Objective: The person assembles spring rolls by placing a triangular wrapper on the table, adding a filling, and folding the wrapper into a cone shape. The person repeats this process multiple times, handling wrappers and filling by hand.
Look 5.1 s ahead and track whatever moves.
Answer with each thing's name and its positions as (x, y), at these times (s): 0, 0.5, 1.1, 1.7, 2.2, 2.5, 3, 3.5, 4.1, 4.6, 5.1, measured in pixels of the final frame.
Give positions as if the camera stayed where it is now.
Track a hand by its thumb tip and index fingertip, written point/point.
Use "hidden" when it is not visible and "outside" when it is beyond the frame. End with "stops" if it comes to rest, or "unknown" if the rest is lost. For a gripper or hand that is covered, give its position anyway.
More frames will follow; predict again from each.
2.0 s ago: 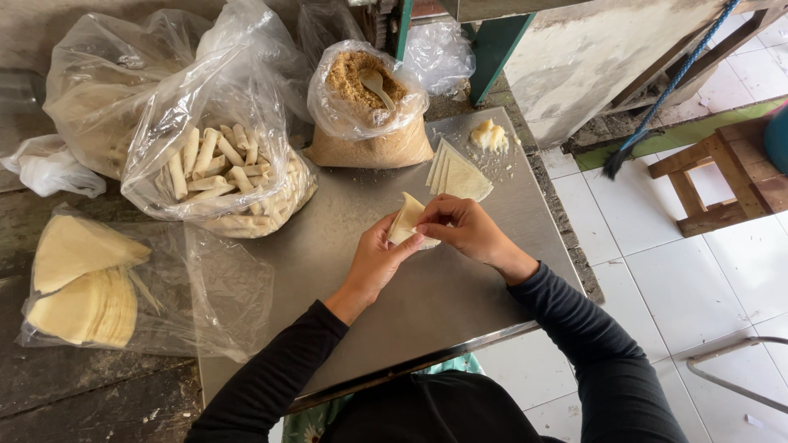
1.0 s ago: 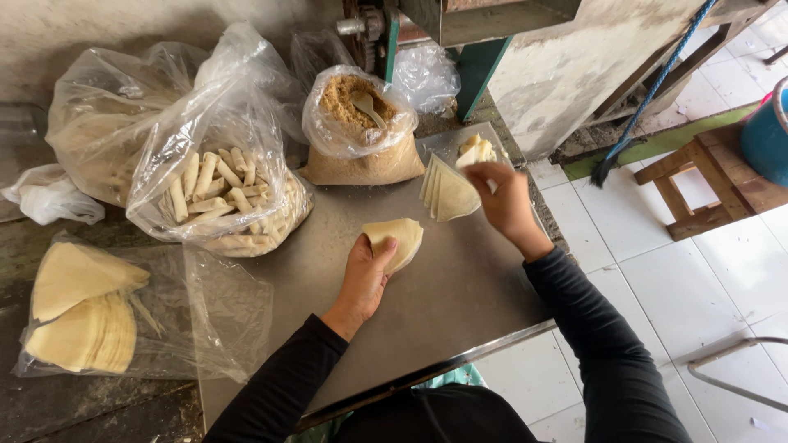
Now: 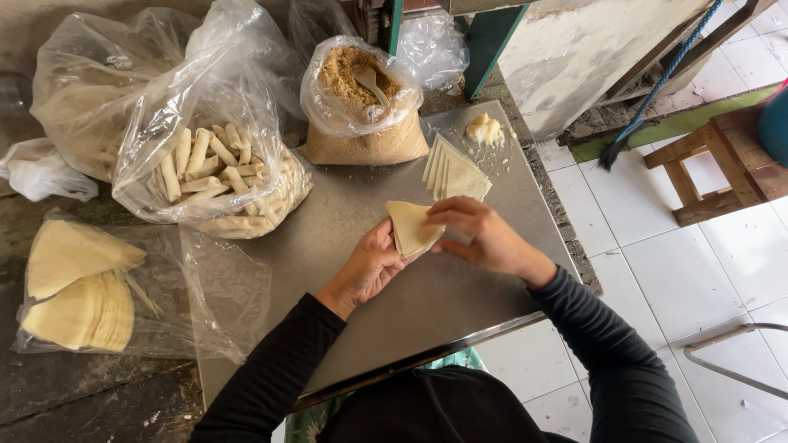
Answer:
thin triangular wrapper: hidden (411, 227) (462, 184) (464, 181) (468, 187) (468, 187) (468, 187) (468, 187) (468, 187) hidden hidden
thin triangular wrapper: hidden hidden hidden hidden hidden hidden hidden hidden (413, 224) (473, 184) (468, 192)
left hand: (401, 261)/(420, 216) (412, 241)/(418, 222) (406, 235)/(416, 221) (404, 235)/(414, 220) (397, 225)/(417, 220) (405, 255)/(422, 227) (414, 251)/(421, 226) (416, 252)/(423, 228) (414, 247)/(422, 226) (402, 232)/(412, 222) (399, 230)/(410, 216)
right hand: (438, 246)/(429, 222) (421, 248)/(419, 234) (476, 176)/(468, 173) (468, 204)/(459, 200) (432, 248)/(428, 229) (425, 251)/(420, 244) (425, 253)/(421, 246) (424, 252)/(421, 247) (419, 246)/(419, 235) (487, 166)/(482, 157) (478, 210)/(467, 205)

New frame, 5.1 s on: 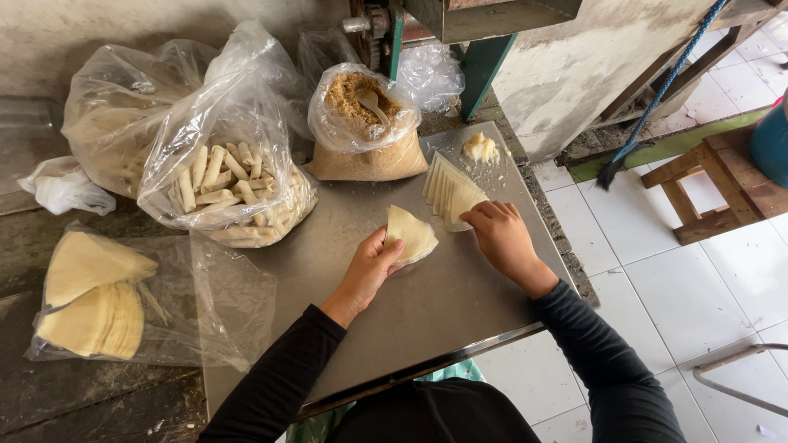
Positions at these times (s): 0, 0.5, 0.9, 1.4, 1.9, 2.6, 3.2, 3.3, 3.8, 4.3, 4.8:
stack of triangular wrappers: (410, 235) (413, 233) (415, 232) (414, 233) (409, 236) (423, 248) (418, 241) (417, 238) (417, 238) (413, 236) (429, 224)
thin triangular wrapper: hidden hidden hidden hidden (414, 237) (445, 220) (465, 213) (466, 212) (466, 212) (473, 212) (473, 212)
left hand: (400, 240)/(411, 228) (404, 262)/(419, 224) (409, 256)/(417, 225) (412, 257)/(421, 225) (415, 261)/(423, 233) (414, 253)/(424, 238) (411, 250)/(418, 233) (415, 257)/(419, 230) (418, 261)/(423, 233) (420, 261)/(426, 235) (421, 256)/(431, 229)
right hand: (475, 221)/(464, 217) (471, 230)/(463, 224) (469, 230)/(460, 223) (462, 236)/(458, 224) (426, 258)/(420, 246) (462, 216)/(457, 213) (478, 230)/(466, 221) (477, 232)/(465, 224) (468, 238)/(461, 227) (425, 259)/(424, 252) (433, 239)/(439, 234)

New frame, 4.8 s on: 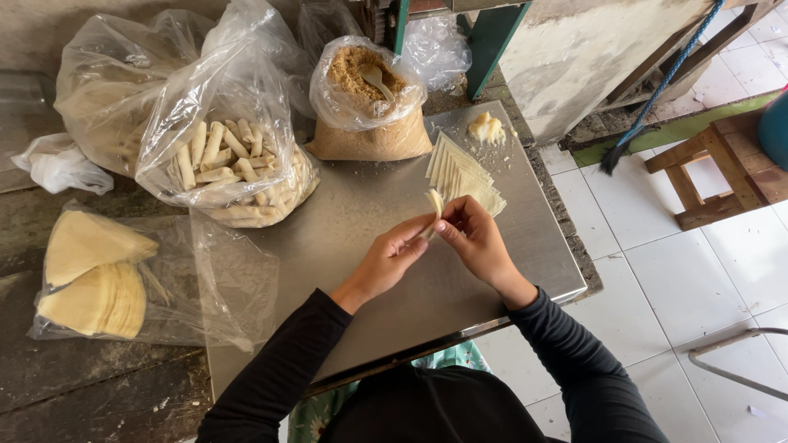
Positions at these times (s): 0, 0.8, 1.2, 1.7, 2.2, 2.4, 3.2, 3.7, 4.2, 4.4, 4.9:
stack of triangular wrappers: (435, 209) (413, 214) (417, 226) (416, 226) (418, 224) (419, 222) (430, 251) (424, 253) (405, 235) stops
thin triangular wrapper: hidden (456, 205) (503, 202) (523, 193) (479, 202) stops
thin triangular wrapper: hidden hidden hidden hidden hidden hidden hidden hidden (425, 258) (468, 267) (456, 245)
left hand: (425, 242)/(437, 214) (393, 213)/(398, 213) (394, 218)/(411, 207) (393, 216)/(409, 206) (397, 217)/(413, 208) (407, 231)/(415, 205) (417, 235)/(432, 227) (409, 227)/(425, 231) (385, 208)/(394, 217) stops
right hand: (438, 224)/(444, 219) (482, 205)/(465, 192) (531, 192)/(502, 184) (527, 186)/(525, 176) (484, 214)/(478, 210) (483, 219)/(475, 215) (433, 226)/(438, 215) (433, 236)/(432, 230) (453, 256)/(454, 261) (489, 237)/(486, 235) (466, 230)/(462, 211)

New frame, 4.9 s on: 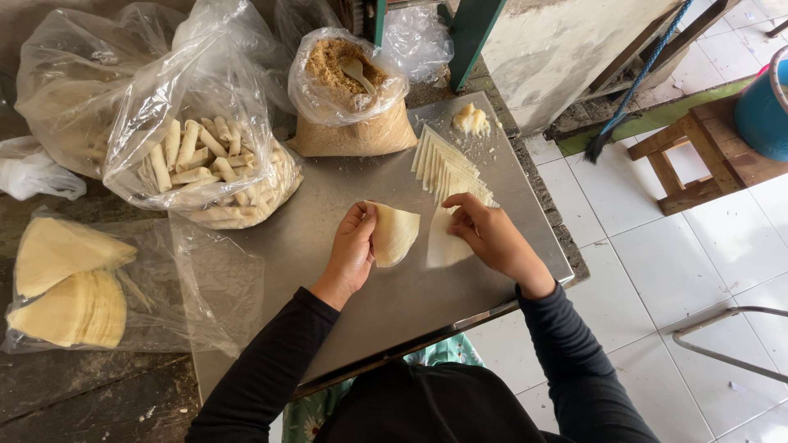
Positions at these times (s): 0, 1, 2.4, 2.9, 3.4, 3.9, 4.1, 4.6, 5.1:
stack of triangular wrappers: (393, 233) (395, 235) (411, 233) (409, 239) (410, 238) (409, 237) (409, 237) (387, 235) (382, 229)
thin triangular wrapper: (446, 241) (470, 213) (481, 208) stops
thin triangular wrapper: hidden hidden hidden hidden hidden hidden hidden (399, 271) (430, 263)
left hand: (370, 206)/(379, 213) (375, 208)/(386, 212) (398, 224)/(417, 208) (391, 218)/(415, 214) (391, 217)/(416, 214) (391, 218)/(415, 214) (391, 218)/(415, 217) (366, 206)/(385, 210) (356, 202)/(374, 202)
right hand: (455, 226)/(450, 206) (469, 192)/(471, 187) (426, 222)/(421, 212) (427, 228)/(419, 218) (426, 228)/(421, 218) (426, 227)/(421, 217) (427, 229)/(420, 219) (427, 260)/(426, 265) (441, 254)/(435, 238)

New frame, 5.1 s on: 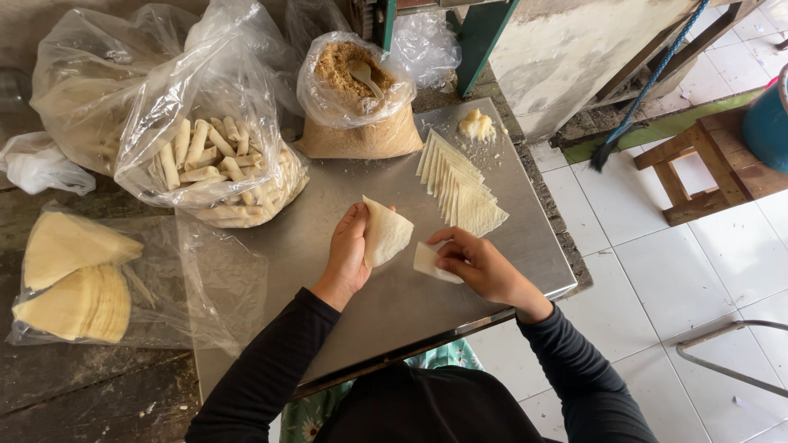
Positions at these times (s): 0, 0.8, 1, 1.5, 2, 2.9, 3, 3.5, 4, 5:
stack of triangular wrappers: (385, 231) (387, 235) (396, 237) (404, 239) (395, 235) (423, 230) (433, 234) (473, 235) (482, 231) (490, 231)
thin triangular wrapper: (435, 262) (479, 224) (486, 221) (486, 221) (486, 221) hidden hidden hidden hidden hidden
thin triangular wrapper: hidden hidden hidden (413, 236) (433, 239) (478, 233) (481, 233) hidden hidden hidden
left hand: (361, 204)/(379, 204) (367, 206)/(382, 210) (379, 210)/(391, 217) (395, 220)/(402, 222) (373, 208)/(384, 208) (417, 216)/(423, 207) (426, 221)/(433, 213) (474, 237)/(459, 216) (476, 247)/(465, 220) (476, 240)/(439, 196)
right hand: (444, 257)/(438, 241) (484, 206)/(490, 202) (469, 209)/(481, 194) (419, 244)/(427, 226) (456, 236)/(461, 230) (487, 214)/(485, 209) (487, 214)/(487, 208) (483, 221)/(485, 214) (496, 215)/(500, 211) (529, 137)/(500, 113)

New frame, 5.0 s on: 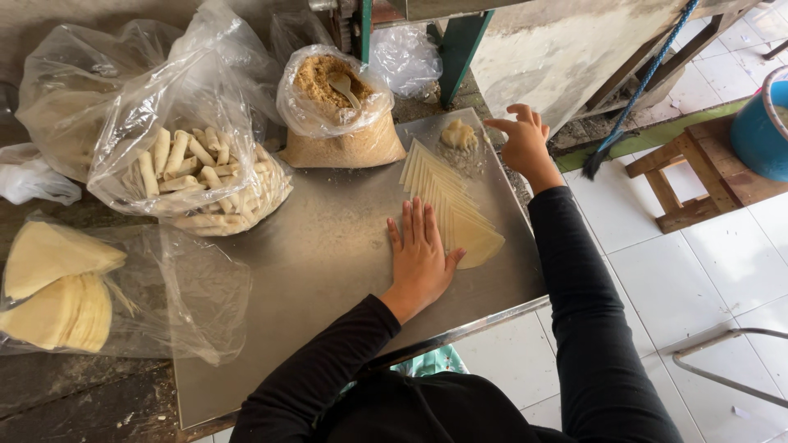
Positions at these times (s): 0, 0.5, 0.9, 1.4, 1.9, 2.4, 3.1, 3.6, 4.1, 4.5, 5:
left hand: (462, 250)/(425, 207) (462, 250)/(427, 207) (468, 238)/(428, 195) (463, 230)/(427, 192) stops
right hand: (515, 147)/(486, 125) (528, 149)/(485, 138) (522, 150)/(489, 147) (498, 223)/(456, 217) (505, 174)/(467, 158) (478, 154)/(452, 140) (501, 234)/(458, 213) (500, 206)/(463, 198) (496, 193)/(461, 228) (480, 176)/(448, 205) (485, 178)/(435, 167)

